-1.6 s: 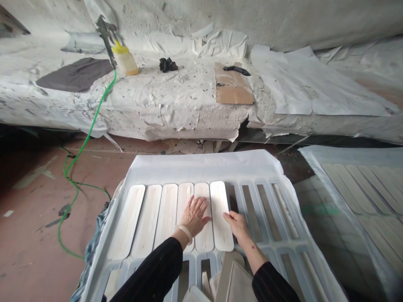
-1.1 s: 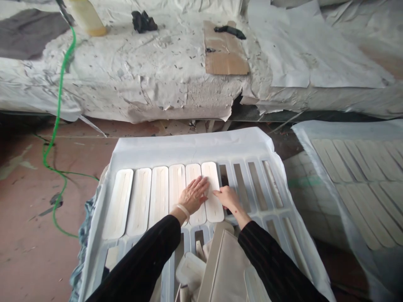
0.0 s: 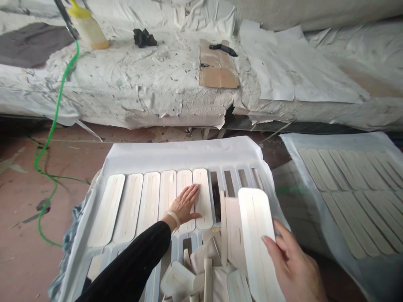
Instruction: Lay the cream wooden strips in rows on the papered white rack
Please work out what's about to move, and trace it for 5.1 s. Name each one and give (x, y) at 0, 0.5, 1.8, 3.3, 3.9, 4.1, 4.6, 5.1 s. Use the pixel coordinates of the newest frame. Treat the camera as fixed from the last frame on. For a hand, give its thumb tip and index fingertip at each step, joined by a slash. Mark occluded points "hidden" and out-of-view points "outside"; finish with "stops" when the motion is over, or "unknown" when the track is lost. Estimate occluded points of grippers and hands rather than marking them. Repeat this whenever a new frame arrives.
cream rounded strip with beige fabric: (259, 243) (229, 201) (219, 195) stops
cream rounded strip with beige fabric: hidden hidden outside (285, 245) (248, 258) (255, 260) (258, 185) (266, 201)
left hand: (201, 216)/(200, 189) (204, 202)/(205, 191) (216, 200)/(218, 186) (220, 206)/(220, 185) unknown
right hand: (265, 240)/(268, 222) (231, 190)/(236, 197) (235, 242)/(238, 250) (289, 255)/(279, 248) (244, 244)/(241, 244) (268, 243)/(267, 249) (266, 197)/(268, 204) (262, 200)/(268, 205)

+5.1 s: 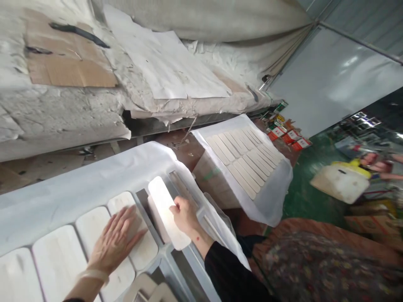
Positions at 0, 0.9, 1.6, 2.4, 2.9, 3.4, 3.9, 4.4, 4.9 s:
cream rounded strip with beige fabric: (169, 212) (152, 217) (152, 215) stops
left hand: (139, 233)/(135, 214) (142, 225)/(133, 206) (145, 224)/(136, 205) unknown
right hand: (169, 211)/(174, 214) (155, 211)/(160, 212) (155, 210)/(160, 211) (164, 232)/(165, 213) (234, 202)/(237, 199) (255, 210)/(259, 206) (239, 214)/(237, 214) (179, 184)/(178, 171) (165, 179)/(167, 178)

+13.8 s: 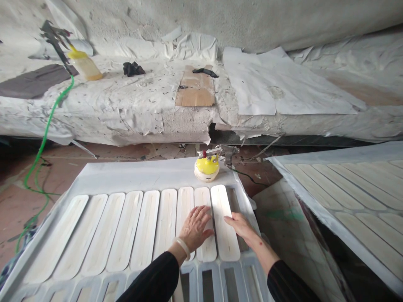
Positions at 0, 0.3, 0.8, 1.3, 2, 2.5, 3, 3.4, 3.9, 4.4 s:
cream rounded strip with beige fabric: hidden hidden hidden outside outside outside (279, 291) (272, 230) (247, 220) (242, 220)
left hand: (211, 232)/(211, 219) (215, 233)/(212, 219) (215, 236)/(217, 215) (215, 240)/(216, 216) (216, 241)/(217, 218) (224, 248)/(223, 217) (226, 234)/(224, 216) (229, 231)/(229, 212) (231, 226)/(230, 213) (238, 220)/(235, 204)
right hand: (225, 216)/(227, 224) (222, 217)/(224, 224) (221, 219)/(228, 224) outside outside outside (288, 278)/(291, 297) (268, 213)/(277, 227) (249, 208)/(256, 217) (245, 205)/(248, 214)

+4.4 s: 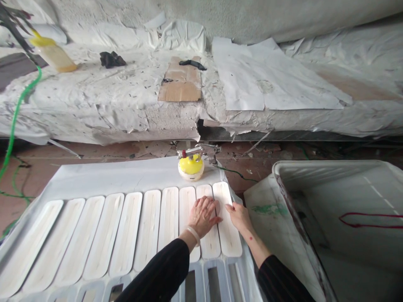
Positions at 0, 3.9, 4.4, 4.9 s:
left hand: (221, 220)/(218, 203) outside outside outside
right hand: (228, 204)/(231, 213) outside outside outside

